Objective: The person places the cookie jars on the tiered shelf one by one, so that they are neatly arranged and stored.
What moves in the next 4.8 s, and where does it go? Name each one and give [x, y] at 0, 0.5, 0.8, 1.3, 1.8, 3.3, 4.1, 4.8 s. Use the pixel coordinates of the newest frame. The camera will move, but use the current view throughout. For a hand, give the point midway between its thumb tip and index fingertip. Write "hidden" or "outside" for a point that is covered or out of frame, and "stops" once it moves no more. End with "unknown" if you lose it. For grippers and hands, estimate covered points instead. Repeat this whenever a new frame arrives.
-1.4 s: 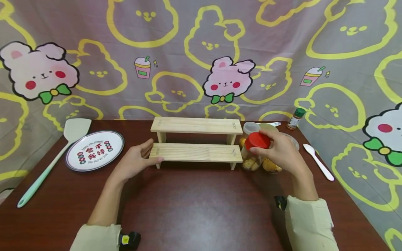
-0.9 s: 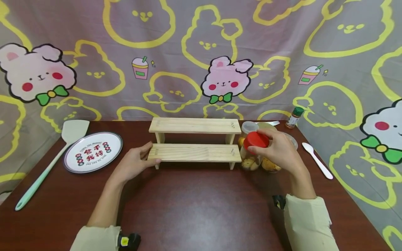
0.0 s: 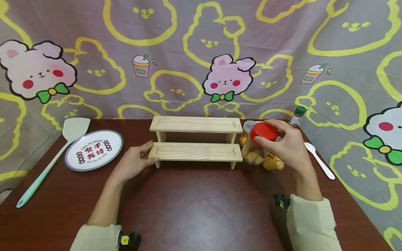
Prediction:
red-lidded cookie jar: [258, 144] [254, 131] [244, 124] [235, 114] [220, 106] [181, 104] [173, 103] [171, 104]
right hand: [260, 130] [261, 116] [254, 107] [245, 97] [230, 89] [183, 88] [168, 86] [165, 85]

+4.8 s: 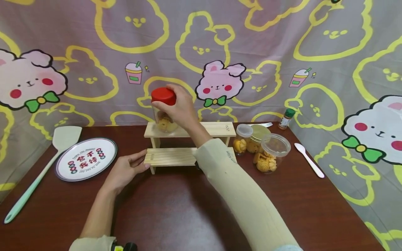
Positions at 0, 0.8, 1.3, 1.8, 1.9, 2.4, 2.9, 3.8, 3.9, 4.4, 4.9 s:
narrow cookie jar with translucent white lid: [242, 139] [242, 139] [242, 139] [242, 139] [242, 139] [242, 139] [242, 139] [240, 139] [240, 138] [243, 130] [246, 122]
right hand: [159, 93] [181, 100] [208, 108] [229, 112] [234, 112] [242, 116] [238, 122] [238, 124] [238, 122] [240, 114] [245, 105]

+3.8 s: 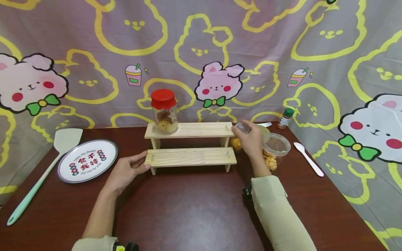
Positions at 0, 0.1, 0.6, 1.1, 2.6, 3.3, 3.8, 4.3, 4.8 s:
narrow cookie jar with translucent white lid: [239, 137] [239, 136] [242, 128] [244, 120] [224, 114] [221, 113] stops
right hand: [237, 123] [237, 122] [240, 114] [244, 105] [220, 98] [215, 95] [214, 93] [219, 93] [233, 97]

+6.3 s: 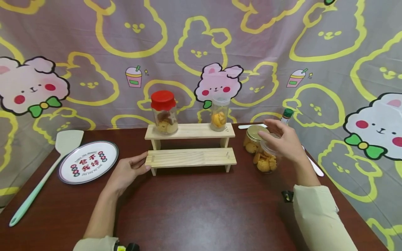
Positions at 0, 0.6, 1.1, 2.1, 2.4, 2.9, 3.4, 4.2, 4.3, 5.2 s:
wide cookie jar with clear lid: [270, 154] [270, 154] [270, 153] [268, 152] [266, 151] [260, 150] [254, 147] [239, 147] [236, 146] [207, 146]
right hand: [262, 127] [269, 137] [268, 140] [267, 140] [265, 138] [259, 136] [253, 133] [239, 133] [236, 133] [205, 136]

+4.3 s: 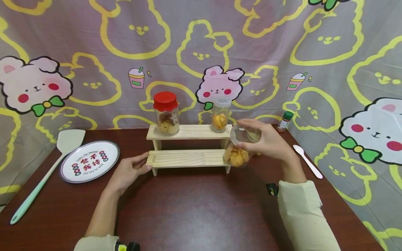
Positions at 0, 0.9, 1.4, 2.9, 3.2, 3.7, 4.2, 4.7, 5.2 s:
wide cookie jar with clear lid: [241, 146] [213, 149] [194, 147] [175, 146] stops
right hand: [237, 135] [206, 138] [188, 136] [168, 132] [166, 132] [165, 132] [166, 132] [167, 130] [174, 127]

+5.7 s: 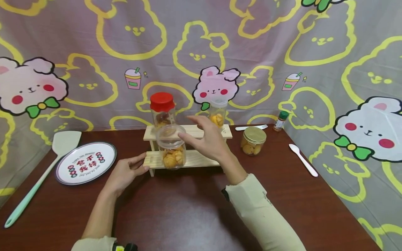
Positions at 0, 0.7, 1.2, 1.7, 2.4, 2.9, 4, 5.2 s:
right hand: [183, 126] [212, 121] [233, 122] [245, 121] [251, 127] [254, 132] [254, 132] [249, 129]

